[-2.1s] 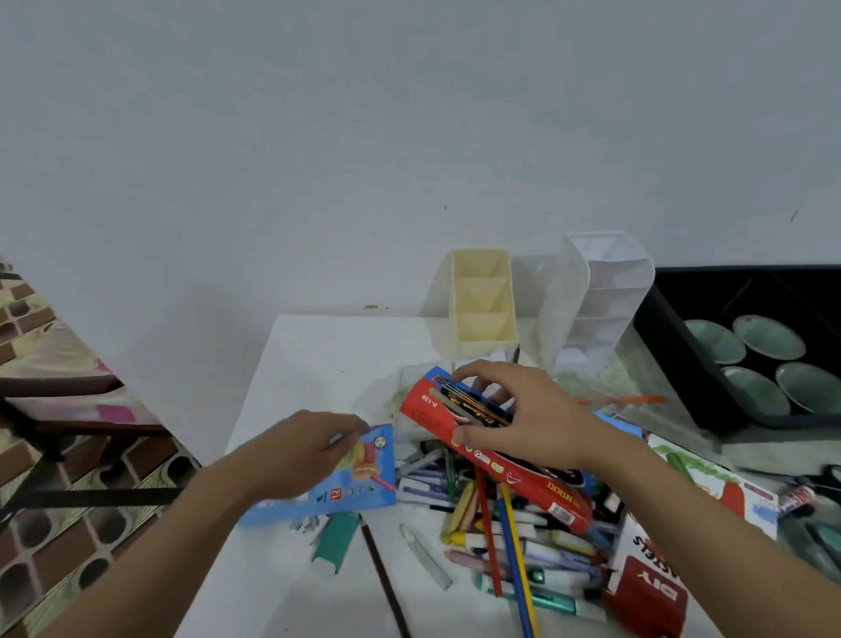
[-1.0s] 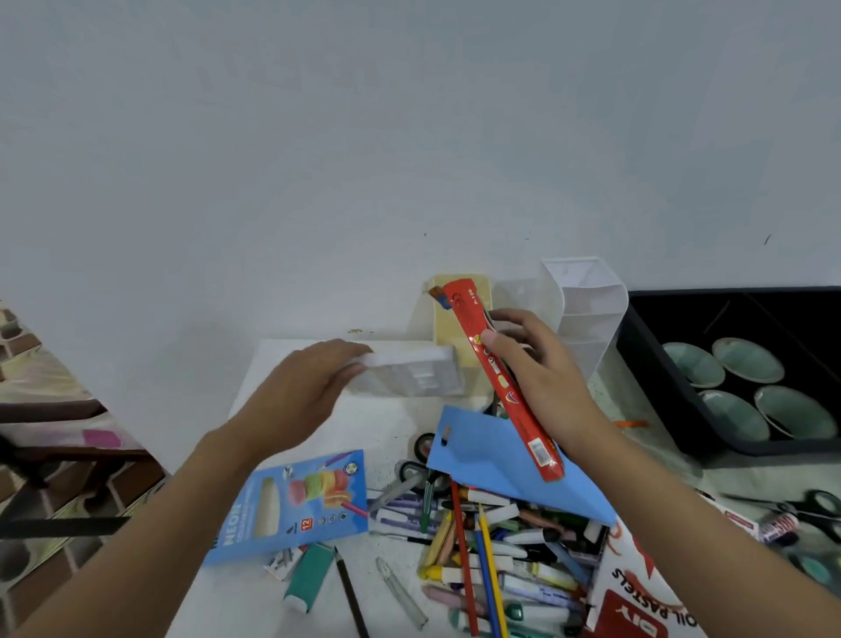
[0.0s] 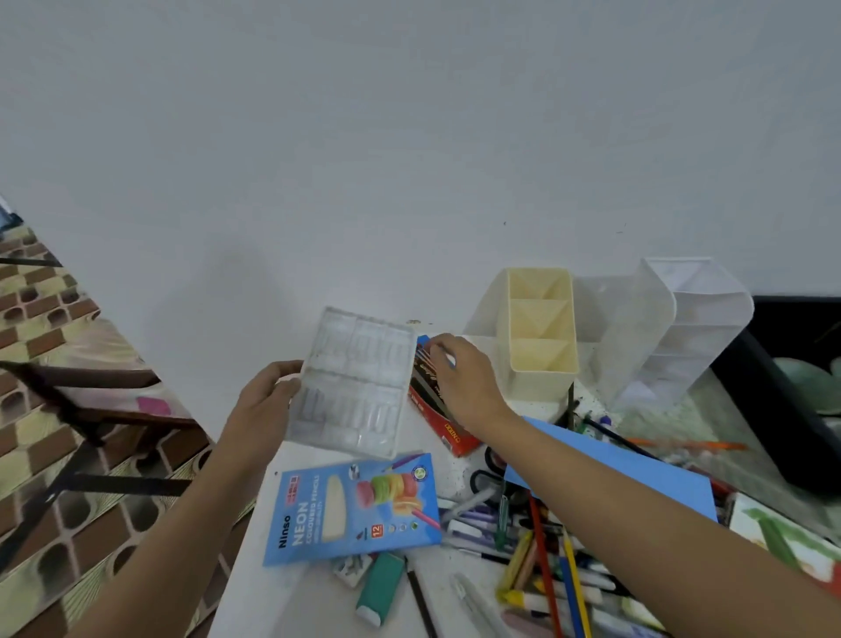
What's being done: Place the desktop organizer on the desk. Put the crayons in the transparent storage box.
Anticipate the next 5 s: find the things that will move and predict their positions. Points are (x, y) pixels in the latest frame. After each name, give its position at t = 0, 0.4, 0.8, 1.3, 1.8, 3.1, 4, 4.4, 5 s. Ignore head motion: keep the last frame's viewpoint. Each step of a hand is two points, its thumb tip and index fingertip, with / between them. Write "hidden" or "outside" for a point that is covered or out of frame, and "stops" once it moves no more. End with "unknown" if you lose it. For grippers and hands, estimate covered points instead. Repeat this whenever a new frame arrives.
red and blue pencil box: (438, 401) (455, 377) stops
blue neon crayon box: (352, 508) (360, 515) (359, 488) (376, 435) (370, 429) stops
white grooved plastic tray: (352, 381) (460, 450) (493, 529) (435, 605) outside outside (370, 614) stops
red pencil: (544, 566) (544, 566) (544, 566) (544, 566) (544, 566) (544, 566) (563, 593) (547, 578) (476, 496)
yellow pencil: (577, 585) (577, 585) (577, 585) (577, 585) (577, 585) (577, 585) outside (596, 628) (562, 431)
blue pencil: (572, 599) (572, 599) (572, 599) (572, 599) (572, 599) (572, 599) outside outside hidden
left hand: (291, 378)/(315, 369) (384, 504)/(394, 454) (408, 594)/(411, 493) (400, 476)/(412, 418) (387, 540)/(394, 513) (390, 529)/(402, 515) (560, 548)/(519, 581) (549, 534)/(529, 568) (490, 472)/(465, 493)
right hand: (435, 348)/(424, 356) (495, 371)/(491, 361) (525, 431)/(518, 425) (471, 492)/(471, 490) (405, 537)/(406, 525) (523, 513)/(513, 504) (556, 596)/(596, 601) (562, 575)/(594, 597) (584, 451)/(594, 452)

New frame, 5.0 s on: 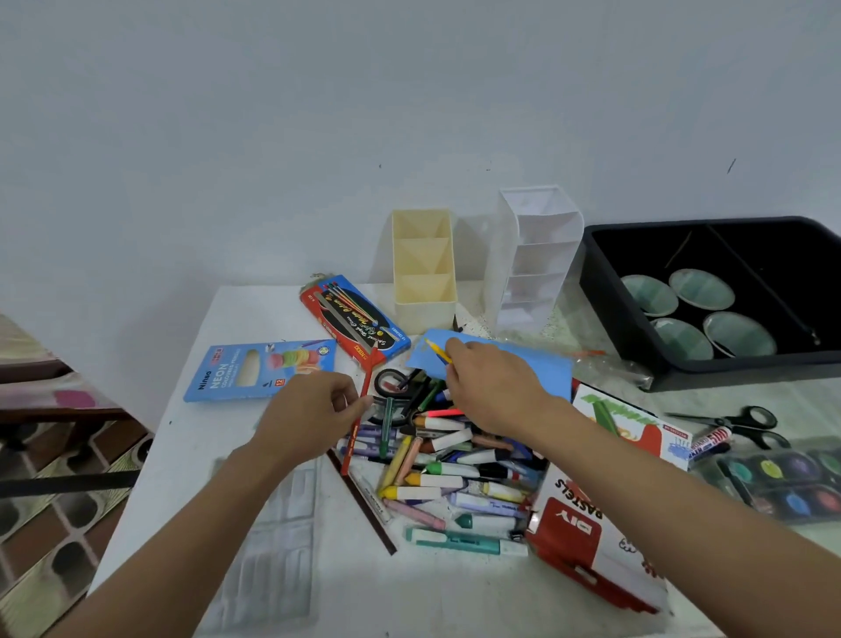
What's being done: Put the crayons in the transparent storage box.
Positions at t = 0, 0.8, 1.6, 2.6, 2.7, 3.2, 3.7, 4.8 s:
blue neon crayon box: (260, 370) (260, 370) (260, 370) (254, 359) (253, 352) (262, 324) stops
transparent crayon tray: (605, 364) (605, 364) (581, 355) (331, 315) (280, 345) (249, 375) (251, 379) (243, 305)
green sleeved eraser: (296, 423) (296, 423) (296, 423) (296, 423) (296, 423) (296, 423) (296, 423) (280, 399)
white eraser with red label: (273, 415) (273, 415) (273, 415) (273, 415) (273, 415) (273, 415) (273, 415) (256, 391)
red pencil: (357, 414) (342, 371) (308, 421) stops
yellow pencil: (440, 353) (447, 391) (485, 419) stops
left hand: (372, 393)/(349, 414) (392, 421)/(380, 417) (486, 393)/(485, 373) (248, 386)/(262, 359) (238, 377)/(256, 356) (241, 333)/(248, 328) (230, 387)/(243, 369) (199, 340)/(212, 319)
right hand: (451, 364)/(458, 363) (438, 394)/(430, 372) (562, 358)/(558, 341) (368, 334)/(356, 332) (330, 349)/(321, 346) (291, 401)/(264, 385) (294, 388)/(295, 387) (287, 407)/(270, 380)

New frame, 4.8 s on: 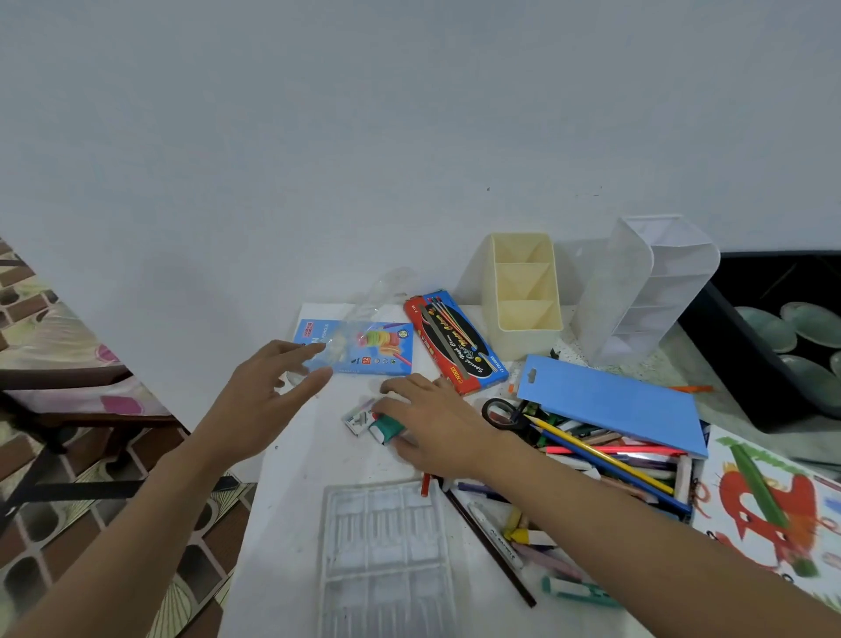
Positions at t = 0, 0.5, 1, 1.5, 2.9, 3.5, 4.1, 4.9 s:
transparent crayon tray: (355, 329) (349, 375) (356, 430) stops
green sleeved eraser: (386, 426) (415, 431) (416, 446) (423, 443) (636, 373) (664, 366) (648, 359) (625, 346)
white eraser with red label: (363, 417) (396, 415) (405, 422) (408, 422) (580, 374) (645, 359) (624, 355) (622, 344)
left hand: (331, 367)/(328, 343) (339, 411)/(337, 378) (335, 437)/(350, 402) (408, 429)/(414, 410) (565, 363)/(571, 369) (643, 369)/(638, 355) (626, 358)/(623, 351) (622, 354)/(607, 326)
right hand: (396, 436)/(376, 406) (408, 435)/(388, 395) (427, 422)/(419, 415) (429, 442)/(431, 430) (648, 391)/(639, 366) (676, 371)/(669, 358) (670, 368)/(653, 350) (643, 359)/(630, 354)

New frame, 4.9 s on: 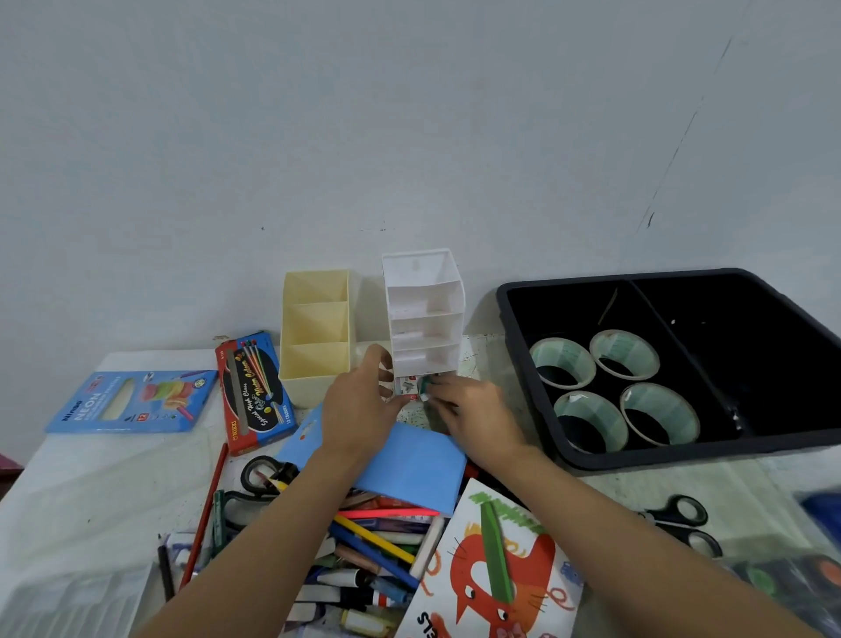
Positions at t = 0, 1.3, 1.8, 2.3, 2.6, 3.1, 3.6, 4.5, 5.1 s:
oil pastels box: (493, 579) (493, 579) (481, 618) (493, 615) (467, 569) (282, 463) (166, 376) (234, 385) (229, 390)
flat blue window box: (384, 460) (382, 457) (374, 452) (377, 445) (370, 440) (426, 447) (426, 447) (422, 432) (413, 421)
left hand: (414, 397)/(392, 367) (408, 429)/(405, 415) (415, 520)/(421, 456) (418, 500)/(423, 453) (395, 457)/(412, 444) (235, 432)/(249, 411) (128, 381)/(131, 376) (191, 386)/(193, 375) (162, 485)/(155, 442)
right hand: (439, 401)/(426, 396) (439, 408)/(438, 419) (465, 550)/(474, 474) (477, 501)/(490, 486) (475, 441)/(477, 434) (361, 372)/(364, 366) (291, 396)/(283, 392) (347, 449)/(338, 431) (363, 429)/(350, 401)

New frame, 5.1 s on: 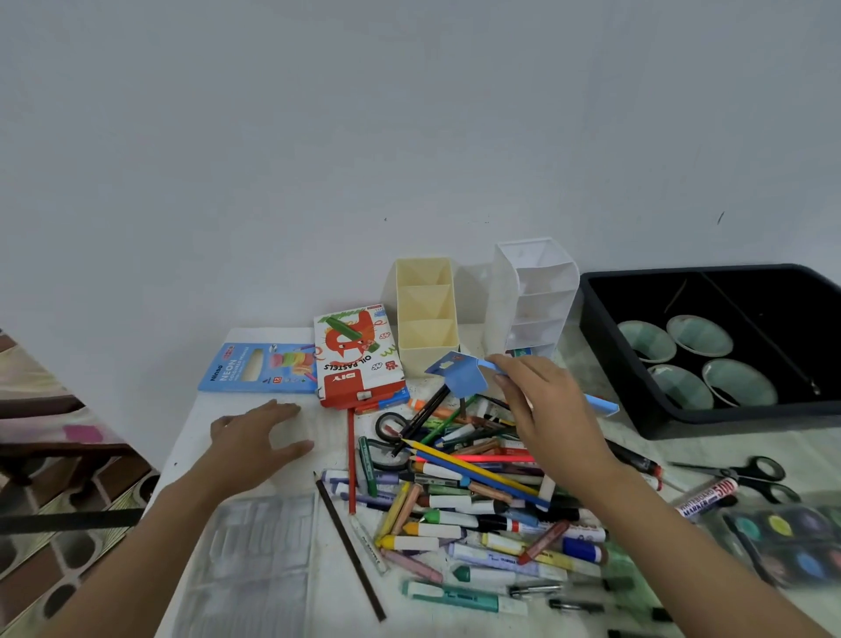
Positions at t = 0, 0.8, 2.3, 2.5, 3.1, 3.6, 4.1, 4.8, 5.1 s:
flat blue window box: (523, 385) (431, 338) (358, 352) stops
blue pencil: (484, 479) (484, 479) (484, 479) (467, 474) (481, 467) (488, 484) (479, 469) (494, 467) (490, 451)
left hand: (314, 432)/(296, 399) (366, 365)/(381, 350) (361, 368)/(369, 363) (441, 462)/(447, 437) (445, 437)/(432, 453) (448, 433)/(444, 439) (468, 412)/(466, 403) (487, 401)/(480, 389) (491, 387)/(475, 384)
right hand: (503, 381)/(490, 359) (449, 307)/(433, 294) (494, 465)/(483, 444) (486, 484)/(483, 468) (510, 472)/(512, 459) (533, 458)/(528, 449) (525, 441)/(517, 432) (529, 430)/(517, 420) (529, 427)/(521, 417)

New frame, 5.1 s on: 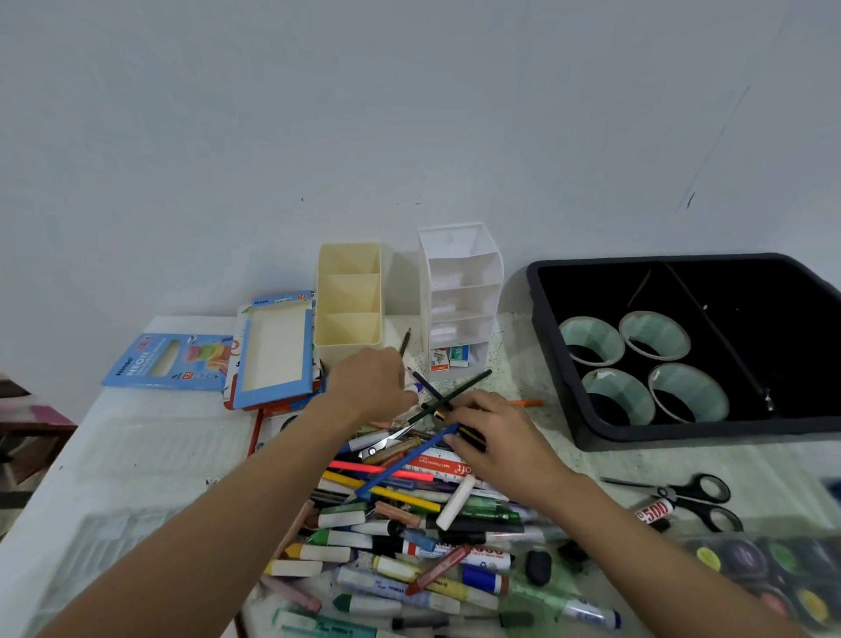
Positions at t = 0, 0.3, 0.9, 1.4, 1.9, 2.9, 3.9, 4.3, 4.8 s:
blue crayon in white wrapper: (414, 391) (401, 386) (322, 465) (271, 511) (176, 464) (200, 453) (220, 456) (207, 460) (188, 465)
green crayon in white wrapper: (367, 605) (367, 605) (367, 605) (343, 604) (287, 484) (217, 464) (218, 459) (210, 462) (200, 465)
left hand: (413, 388)/(398, 384) (399, 398)/(391, 393) (330, 471)/(329, 445) (274, 521)/(280, 489) (179, 468)/(172, 446) (201, 449)/(190, 435) (211, 450)/(225, 436) (204, 461)/(206, 461) (280, 576)/(294, 544)
right hand: (445, 436)/(441, 423) (460, 430)/(447, 414) (376, 576)/(381, 583) (356, 626)/(351, 618) (281, 499)/(256, 468) (214, 447)/(222, 441) (217, 454)/(218, 446) (259, 439)/(259, 437) (315, 570)/(301, 551)

